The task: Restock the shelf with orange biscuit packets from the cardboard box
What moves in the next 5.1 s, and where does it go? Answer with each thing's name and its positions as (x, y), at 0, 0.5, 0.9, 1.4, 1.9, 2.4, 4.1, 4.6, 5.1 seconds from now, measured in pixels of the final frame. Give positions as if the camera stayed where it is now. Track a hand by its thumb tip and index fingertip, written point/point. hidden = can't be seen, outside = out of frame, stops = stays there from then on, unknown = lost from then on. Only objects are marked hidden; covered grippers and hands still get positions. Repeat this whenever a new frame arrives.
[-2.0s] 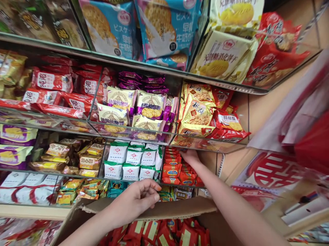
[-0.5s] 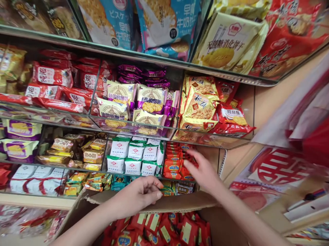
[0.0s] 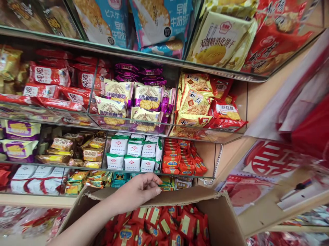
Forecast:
orange biscuit packet: hidden hidden (163, 183) (158, 182) (160, 177) (186, 153) hidden hidden hidden
left hand: (162, 190)/(160, 189) (159, 179)/(161, 184) (161, 184)/(162, 170) (155, 174)/(158, 171) (157, 183)/(157, 164) (157, 176)/(156, 167) (162, 187)/(161, 185) (164, 188)/(162, 188) (162, 185)/(161, 185)

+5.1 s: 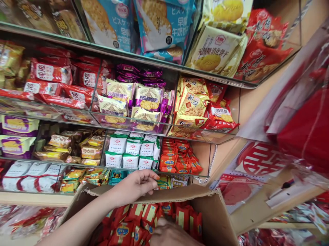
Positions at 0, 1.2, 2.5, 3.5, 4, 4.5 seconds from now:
orange biscuit packet: hidden (155, 180) (185, 151) hidden hidden hidden
left hand: (160, 181)/(159, 181) (155, 177)/(152, 158) (157, 178)/(157, 176) (159, 181)/(158, 181) (161, 185)/(160, 184) (160, 181)/(160, 182)
right hand: outside (162, 187)/(162, 176) (185, 151)/(185, 145) (185, 148)/(187, 142) (166, 243)/(161, 237) unknown

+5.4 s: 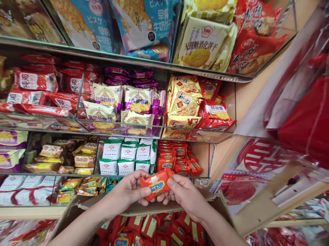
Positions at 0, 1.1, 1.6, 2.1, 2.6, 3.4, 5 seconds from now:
orange biscuit packet: (156, 185) (185, 153) (181, 154) hidden hidden hidden hidden
orange biscuit packet: hidden hidden hidden hidden hidden outside (191, 156)
left hand: (154, 189)/(151, 182) (155, 191)/(153, 190) (156, 193)/(154, 191) (156, 194)/(155, 192) (158, 197)/(156, 193) (144, 195)/(147, 189) (164, 179)/(164, 176)
right hand: (166, 180)/(160, 186) (188, 152)/(183, 147) (183, 155)/(183, 150) (167, 227)/(165, 231) outside/(158, 245) outside (193, 161)/(190, 147)

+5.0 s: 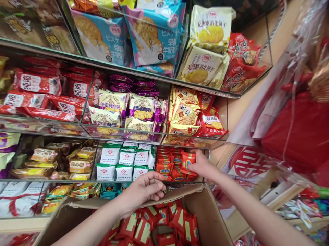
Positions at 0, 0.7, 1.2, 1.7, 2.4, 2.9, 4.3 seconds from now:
orange biscuit packet: (189, 162) (178, 162) (179, 163) stops
orange biscuit packet: hidden hidden hidden hidden (157, 243) (161, 195) (168, 189)
left hand: (166, 184)/(165, 181) (166, 187)/(164, 186) (165, 187)/(164, 185) (165, 187)/(164, 184) (162, 183)/(165, 186) (155, 173)/(163, 179) (166, 193)/(163, 182)
right hand: (190, 167)/(188, 153) (181, 162)/(180, 153) (183, 163)/(181, 151) outside (156, 243)/(155, 231) (169, 201)/(166, 189) (172, 194)/(177, 187)

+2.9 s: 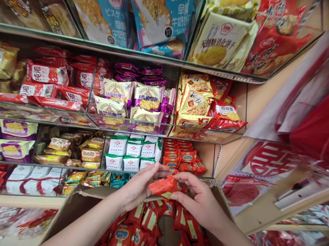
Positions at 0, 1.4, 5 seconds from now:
orange biscuit packet: (167, 187) (174, 181) (189, 157)
left hand: (161, 164)/(169, 170) (172, 185)/(169, 173) (169, 180)/(168, 177)
right hand: (175, 193)/(172, 181) (178, 186)/(183, 180) unknown

